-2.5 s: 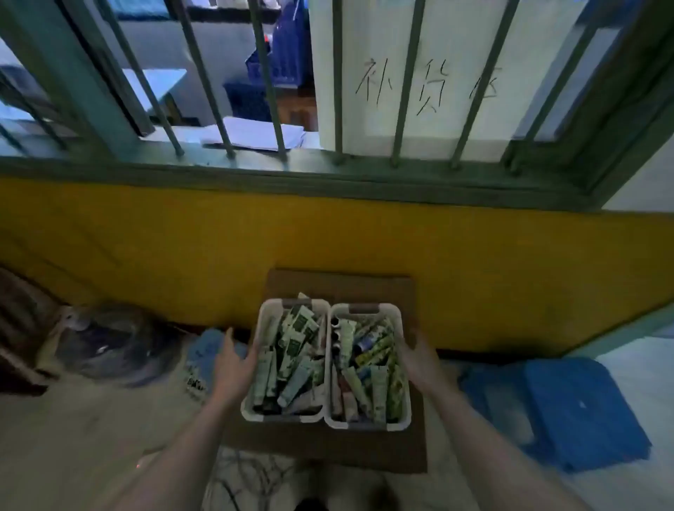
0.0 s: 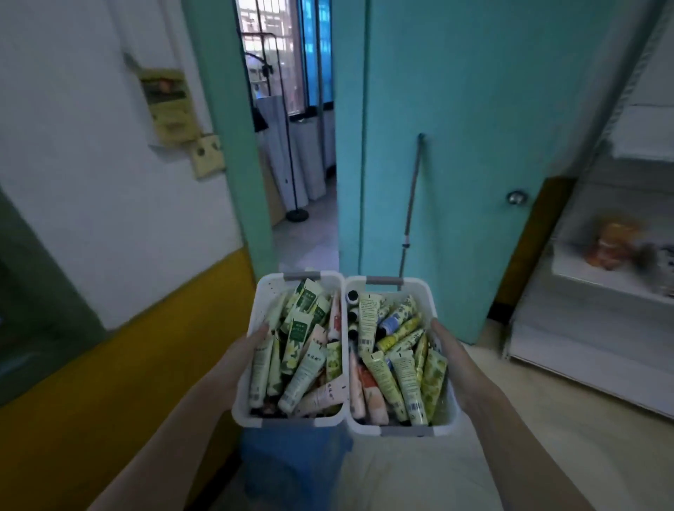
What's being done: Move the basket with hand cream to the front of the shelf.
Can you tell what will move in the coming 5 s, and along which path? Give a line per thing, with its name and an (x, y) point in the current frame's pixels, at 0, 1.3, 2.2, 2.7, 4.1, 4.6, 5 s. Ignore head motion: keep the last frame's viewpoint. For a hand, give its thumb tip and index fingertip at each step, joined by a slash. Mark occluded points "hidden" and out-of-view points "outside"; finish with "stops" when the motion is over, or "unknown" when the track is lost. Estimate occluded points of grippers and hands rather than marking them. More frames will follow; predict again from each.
white plastic basket of hand creams: (295, 350) outside outside outside hidden hidden hidden
white plastic basket of hand creams: (398, 355) outside outside hidden hidden hidden hidden
left hand: (271, 326)/(282, 346) outside outside unknown
right hand: (430, 321)/(404, 332) outside unknown

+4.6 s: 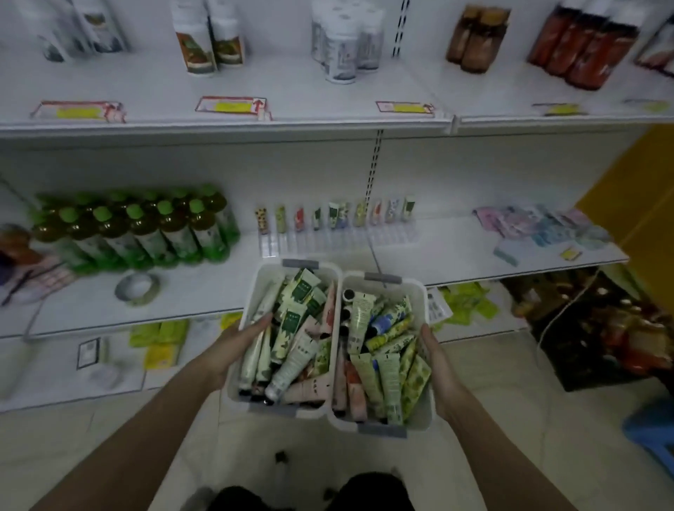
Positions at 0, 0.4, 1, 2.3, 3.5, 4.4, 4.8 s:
white plastic basket of hand creams: (286, 337) (274, 377) (297, 385) (307, 408) (314, 398) stops
white plastic basket of hand creams: (380, 353) (364, 365) (349, 379) (345, 399) (348, 396) (350, 392) (350, 391)
left hand: (275, 312)/(272, 313) (261, 361)/(262, 355) (292, 378)/(288, 372) (305, 400)/(301, 401) (308, 396)/(294, 387) (305, 404)/(294, 392) (309, 390)/(310, 390)
right hand: (420, 323)/(393, 331) (393, 337)/(369, 347) (368, 358)/(355, 365) (358, 385)/(350, 394) (352, 379)/(352, 383) (360, 392)/(362, 393) (331, 380)/(335, 388)

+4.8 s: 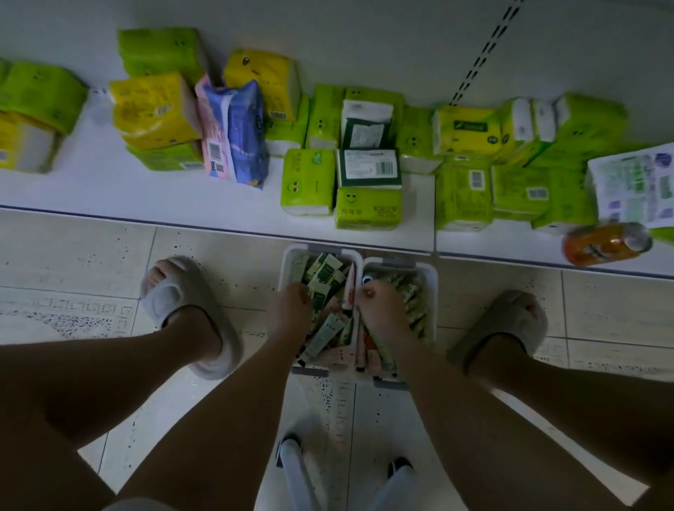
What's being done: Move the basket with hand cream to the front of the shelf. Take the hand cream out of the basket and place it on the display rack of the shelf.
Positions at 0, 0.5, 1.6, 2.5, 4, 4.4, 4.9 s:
left hand: (309, 295)/(311, 294) (317, 307)/(316, 298) (307, 191)/(273, 168) unknown
right hand: (362, 289)/(365, 305) (335, 316)/(334, 321) (495, 215)/(500, 193) unknown

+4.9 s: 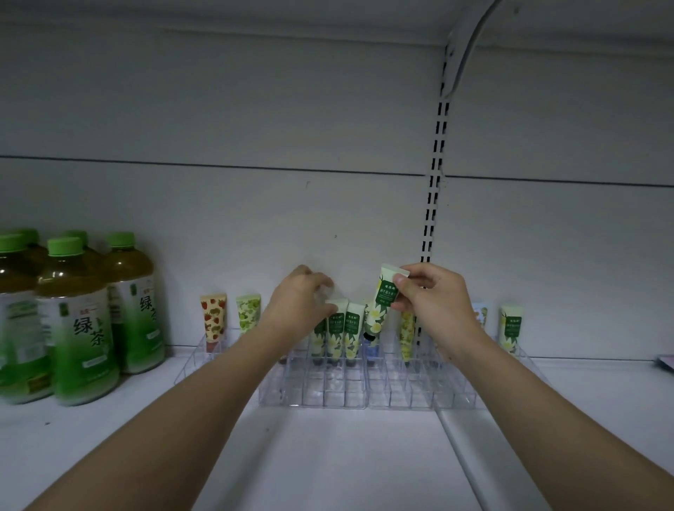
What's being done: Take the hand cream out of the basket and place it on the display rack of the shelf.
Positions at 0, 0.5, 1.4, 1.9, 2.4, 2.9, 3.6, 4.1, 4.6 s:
green floral hand cream tube: (382, 301) (327, 314) (316, 341) stops
left hand: (336, 301)/(331, 281) (284, 350)/(286, 343) (284, 381)/(286, 367) outside outside outside outside outside outside
right hand: (399, 279)/(393, 275) (341, 289)/(335, 284) (339, 318)/(335, 335) outside outside outside outside outside outside

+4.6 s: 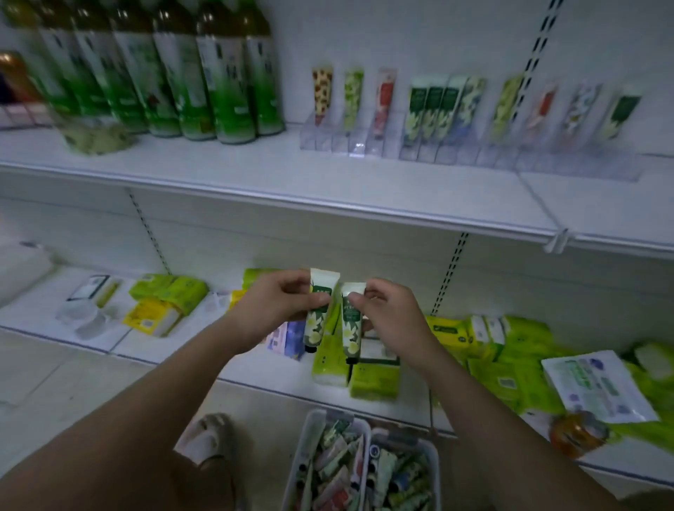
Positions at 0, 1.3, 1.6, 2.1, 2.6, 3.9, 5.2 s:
green floral hand cream tube: (318, 310) (439, 61) (443, 61) (440, 85) (435, 105) (433, 112) (433, 112)
green floral hand cream tube: (352, 320) (494, 84) (492, 57) (482, 65) (495, 59) (451, 106) hidden
left hand: (327, 301)/(326, 296) (445, 33)/(447, 20) (452, 39)/(451, 24) (451, 64)/(453, 51) (444, 88)/(446, 76) (426, 63)/(421, 37) (306, 464)/(298, 459)
right hand: (351, 295)/(360, 309) (502, 50)/(503, 41) (509, 29)/(511, 19) (495, 39)/(495, 31) (513, 31)/(510, 25) (458, 77)/(463, 70) (356, 440)/(365, 449)

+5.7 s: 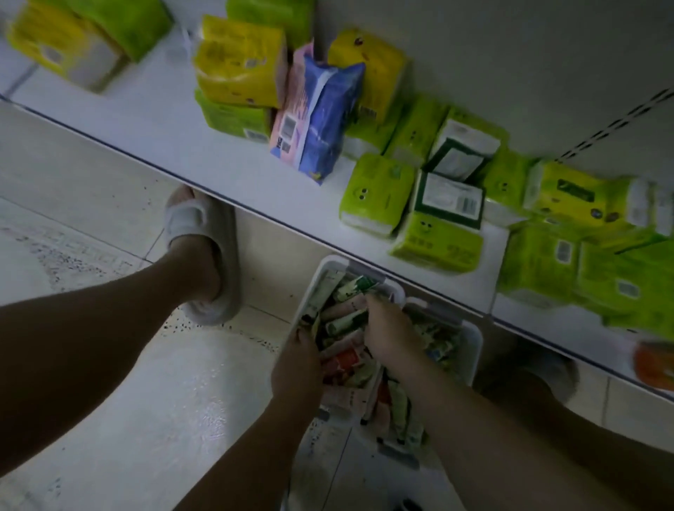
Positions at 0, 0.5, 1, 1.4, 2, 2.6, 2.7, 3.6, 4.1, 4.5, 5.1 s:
green floral hand cream tube: (315, 331) (316, 324) (432, 235) hidden hidden hidden hidden hidden hidden hidden hidden
green floral hand cream tube: (348, 321) (358, 322) (549, 282) hidden hidden hidden hidden hidden hidden hidden hidden
left hand: (320, 342)/(313, 335) (336, 344)/(318, 326) (424, 262)/(428, 240) unknown
right hand: (371, 320)/(362, 301) (366, 312)/(369, 316) (615, 204)/(592, 180) unknown

